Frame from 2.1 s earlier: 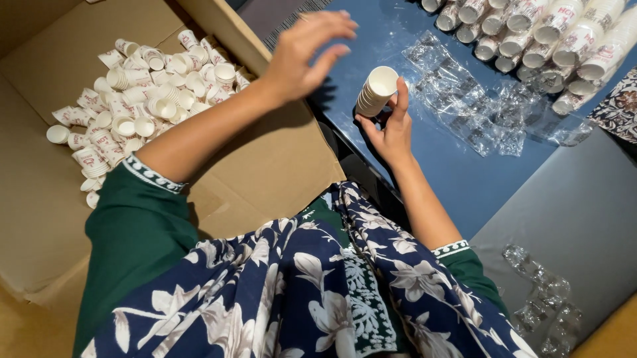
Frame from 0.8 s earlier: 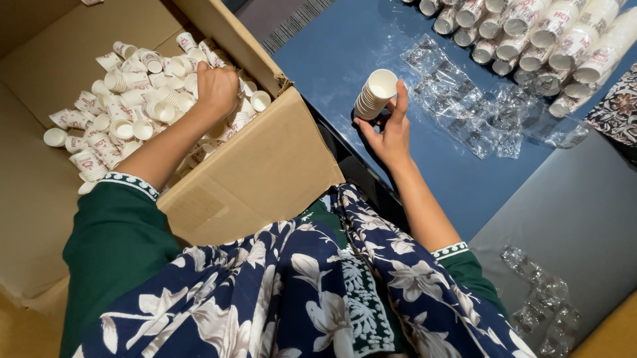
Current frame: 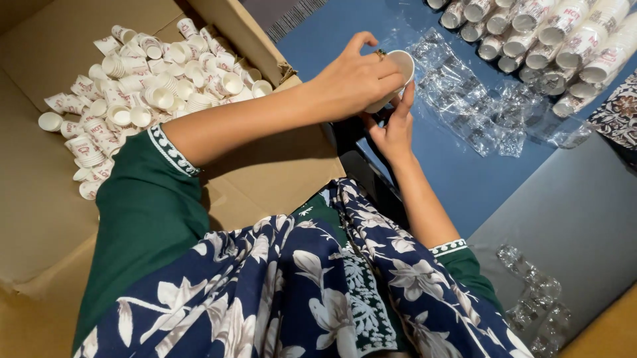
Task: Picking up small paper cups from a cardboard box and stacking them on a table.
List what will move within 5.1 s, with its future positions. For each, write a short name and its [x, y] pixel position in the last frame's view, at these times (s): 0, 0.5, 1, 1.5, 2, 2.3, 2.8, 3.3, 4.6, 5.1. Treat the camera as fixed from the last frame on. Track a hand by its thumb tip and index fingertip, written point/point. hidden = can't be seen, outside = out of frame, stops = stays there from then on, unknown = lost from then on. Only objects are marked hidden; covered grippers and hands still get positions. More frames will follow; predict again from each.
small white paper cup: hidden hidden hidden hidden hidden [199, 42] outside [389, 77] hidden hidden
left hand: [385, 90]/[393, 81] [372, 104]/[381, 95] [211, 13]/outside [232, 69]/[235, 63] [226, 79]/[222, 80] [223, 75]/[218, 76] outside [376, 94]/[394, 82] [227, 85]/[236, 59] [226, 81]/[229, 75]

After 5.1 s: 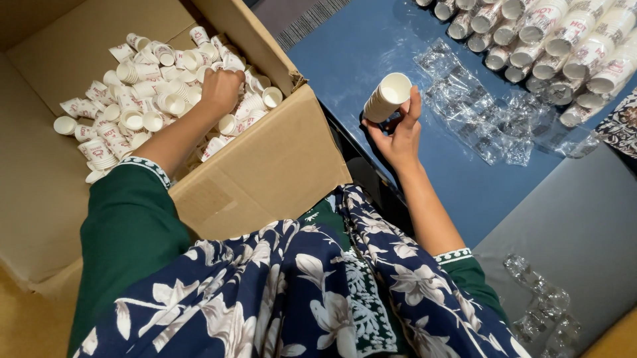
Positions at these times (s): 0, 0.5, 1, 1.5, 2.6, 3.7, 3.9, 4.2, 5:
stack of white paper cups: [386, 98] [386, 98] [385, 103] [403, 88] [472, 90] [487, 94] [470, 94] [478, 68] [474, 61]
small white paper cup: [232, 66] [293, 74] [397, 88] hidden hidden hidden hidden hidden hidden
clear plastic sleeve: hidden hidden hidden hidden hidden [413, 45] [410, 34] [411, 31] [416, 32]
left hand: [232, 86]/[235, 80] [250, 10]/outside [374, 110]/[403, 98] [392, 72]/[413, 51] unknown
right hand: [366, 119]/[420, 87] [365, 119]/[419, 85] [368, 116]/[429, 91] [374, 109]/[429, 86] [430, 86]/[517, 105] [450, 86]/[525, 119] [438, 87]/[513, 111] [441, 68]/[525, 89] [441, 60]/[494, 83]

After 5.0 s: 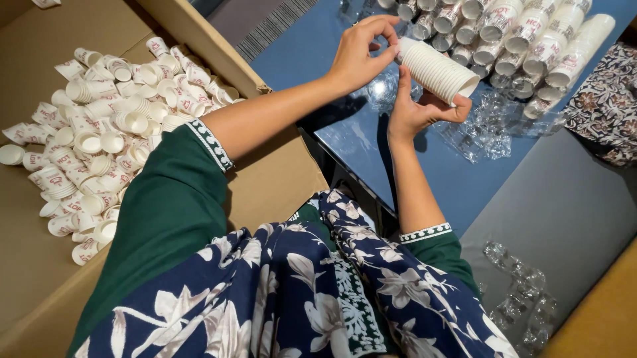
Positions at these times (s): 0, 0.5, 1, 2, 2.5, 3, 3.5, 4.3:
stack of white paper cups: [435, 70] [425, 47] [405, 44] [371, 57] [397, 66] [399, 66] [404, 67] [394, 67]
clear plastic sleeve: [378, 45] [394, 27] [396, 35] [369, 56] [401, 64] [403, 64] [406, 65] [392, 72]
left hand: [394, 49]/[388, 45] [399, 48]/[395, 42] [410, 65]/[405, 61] [409, 75]/[409, 67] [390, 112]/[418, 33] [403, 86]/[412, 43] [400, 70]/[409, 53] [397, 69]/[399, 62]
right hand: [405, 70]/[456, 89] [411, 67]/[435, 68] [403, 66]/[408, 53] [403, 65]/[437, 47] [386, 70]/[447, 64] [391, 66]/[424, 55] [396, 69]/[424, 60] [379, 73]/[399, 62]

